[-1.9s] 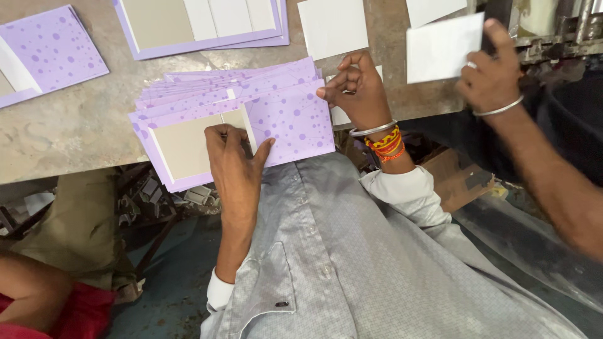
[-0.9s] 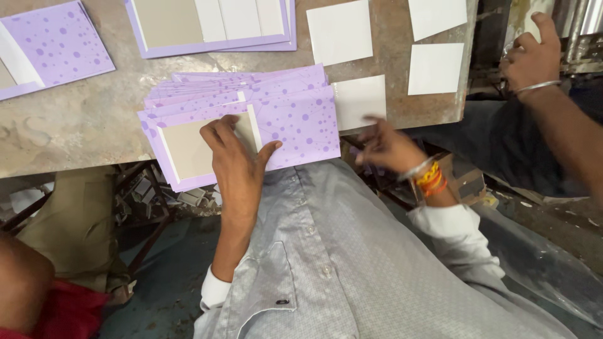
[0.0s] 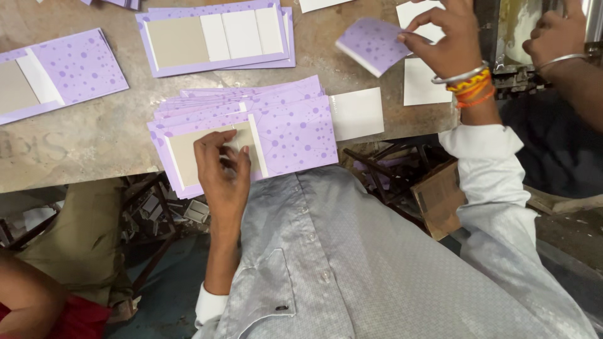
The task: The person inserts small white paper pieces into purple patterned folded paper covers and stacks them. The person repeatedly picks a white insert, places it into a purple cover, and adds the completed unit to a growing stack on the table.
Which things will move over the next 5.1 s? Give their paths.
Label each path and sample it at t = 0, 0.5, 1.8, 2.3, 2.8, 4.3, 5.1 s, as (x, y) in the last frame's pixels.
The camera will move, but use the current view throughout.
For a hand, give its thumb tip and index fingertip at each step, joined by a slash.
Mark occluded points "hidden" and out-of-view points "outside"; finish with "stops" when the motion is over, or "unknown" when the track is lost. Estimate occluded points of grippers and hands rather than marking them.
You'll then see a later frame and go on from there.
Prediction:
purple dotted paper sheet with white back: (374, 45) (428, 30) (409, 67) (407, 73) (418, 67) (295, 123) (291, 125)
purple cover with cardboard panels: (213, 39) (217, 39) (220, 17) (219, 15) (247, 80) (242, 138) (242, 138)
left hand: (247, 149)/(234, 134) (189, 62)/outside (208, 64)/outside (209, 66)/outside (217, 144)/(197, 53) (278, 142)/(261, 138) (274, 139)/(256, 137)
right hand: (405, 39)/(415, 33) (460, 35)/(466, 35) (436, 78)/(442, 71) (433, 87)/(438, 79) (441, 80)/(442, 79) (324, 131)/(333, 128) (322, 127)/(337, 115)

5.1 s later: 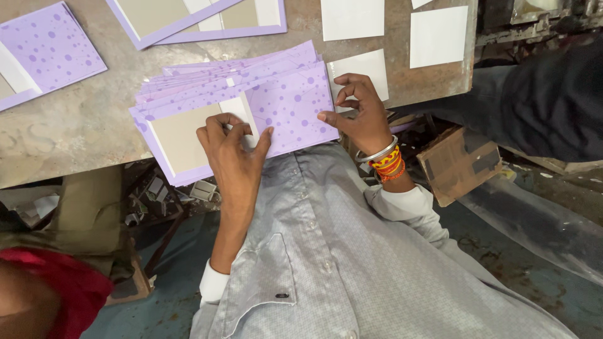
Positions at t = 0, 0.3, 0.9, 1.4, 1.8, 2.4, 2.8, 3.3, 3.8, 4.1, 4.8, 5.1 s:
purple cover with cardboard panels: (174, 13) (174, 13) (174, 13) (174, 13) (174, 13) (174, 13) (174, 13) outside outside (180, 61) (249, 126) (233, 118)
left hand: (270, 134)/(251, 133) (271, 133)/(249, 133) (272, 135)/(244, 128) (273, 133)/(237, 120) (274, 132)/(234, 119) (249, 100)/(204, 95) (223, 107)/(194, 99) (164, 126)/(126, 125) (150, 142)/(102, 141) (97, 133)/(79, 97) (151, 164)/(92, 150) (167, 165)/(105, 143)
right hand: (322, 117)/(339, 103) (322, 116)/(340, 100) (320, 86)/(338, 63) (322, 85)/(339, 64) (323, 85)/(340, 64) (318, 90)/(337, 59) (343, 131)/(355, 91) outside outside (322, 81)/(379, 9) (405, 41)/outside (397, 6)/outside

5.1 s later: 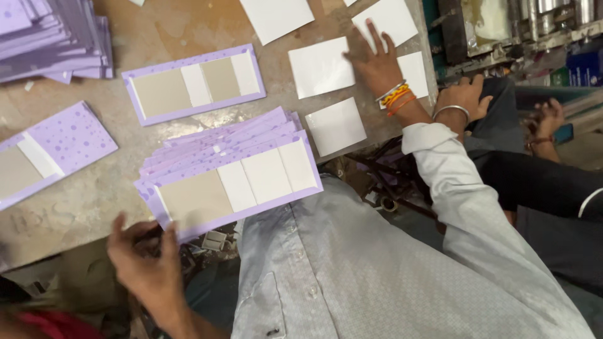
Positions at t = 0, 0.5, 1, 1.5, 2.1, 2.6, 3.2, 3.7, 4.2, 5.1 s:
purple dotted paper sheet with white back: (321, 68) (346, 64) (331, 132) (271, 175) (274, 167) stops
left hand: (175, 226)/(121, 214) (279, 203)/(255, 179) (290, 220)/(250, 180) (256, 195)/(246, 191) (260, 188)/(246, 189) (259, 184)/(241, 186) (260, 185)/(237, 184) (263, 169)/(211, 145) (262, 168)/(213, 141) (262, 165)/(215, 140)
right hand: (363, 60)/(345, 55) (377, 62)/(388, 61) (371, 128)/(380, 125) (309, 175)/(317, 172) (306, 167)/(315, 164) (305, 164)/(317, 146) (306, 163)/(321, 138) (300, 136)/(320, 101) (297, 133)/(314, 104) (310, 160)/(319, 117)

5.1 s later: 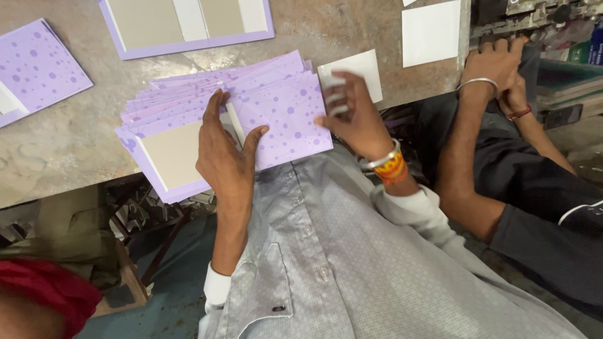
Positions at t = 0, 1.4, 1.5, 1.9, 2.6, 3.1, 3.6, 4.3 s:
purple dotted paper sheet with white back: (281, 125) (297, 122) (297, 122) (297, 122) hidden hidden hidden hidden
purple dotted paper sheet with white back: outside outside outside outside outside outside outside (300, 156)
purple cover with cardboard panels: (188, 21) outside outside (238, 118) (251, 150) (239, 143) (249, 162) (249, 162)
left hand: (267, 126)/(213, 91) (196, 145)/(146, 123) (188, 140)/(134, 117) (145, 151)/(75, 127) (156, 167)/(121, 155) (155, 164)/(125, 153) (204, 161)/(177, 139) (270, 166)/(258, 159)
right hand: (320, 125)/(336, 75) outside outside (346, 86)/(391, 21) (471, 41)/outside outside outside (332, 141)/(342, 139)

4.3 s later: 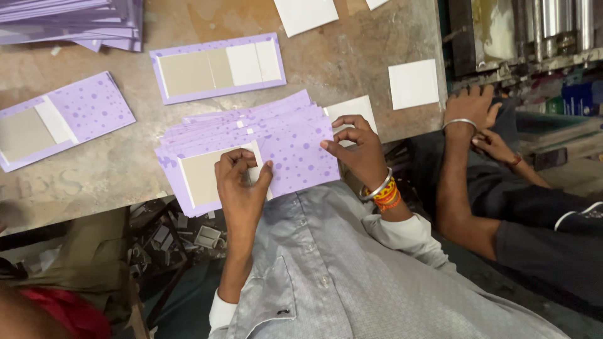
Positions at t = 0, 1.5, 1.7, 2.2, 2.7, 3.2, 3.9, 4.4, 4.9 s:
purple dotted paper sheet with white back: (297, 158) (304, 149) (305, 149) (303, 148) (304, 149) (298, 150) stops
left hand: (270, 166)/(260, 160) (274, 162)/(259, 161) (274, 162)/(259, 161) (275, 162)/(259, 161) (276, 161)/(240, 152) (277, 161)/(243, 153) (306, 189)/(289, 174) (302, 183)/(282, 170) (301, 182)/(283, 171)
right hand: (325, 146)/(333, 145) (324, 144)/(341, 130) (323, 142)/(341, 124) (322, 143)/(340, 123) (331, 138)/(339, 117) (343, 191)/(348, 146) (263, 73)/(277, 20) (273, 64)/(284, 32) (279, 51)/(293, 12)

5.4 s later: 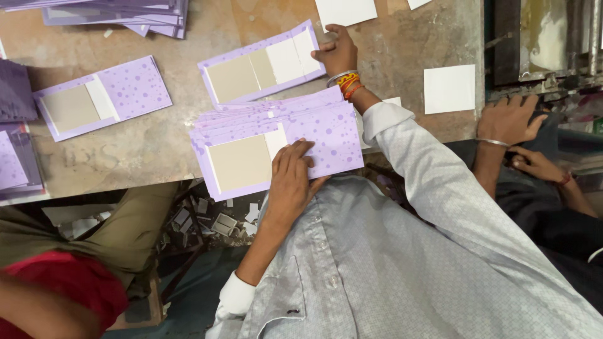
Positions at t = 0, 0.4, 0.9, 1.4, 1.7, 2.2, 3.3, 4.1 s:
purple cover with cardboard panels: (262, 65) (259, 67) (272, 39) (268, 40) (269, 42) (267, 44) (210, 50) (291, 152)
left hand: (327, 175)/(309, 160) (324, 181)/(300, 142) (302, 70)/outside (299, 86)/outside (297, 90)/outside (298, 89)/outside (283, 100)/(249, 48) (253, 149)/(228, 112)
right hand: (313, 53)/(328, 27) (310, 41)/(324, 21) (298, 25)/outside (295, 35)/outside (294, 37)/outside (298, 42)/outside (323, 23)/outside (354, 148)/(380, 101)

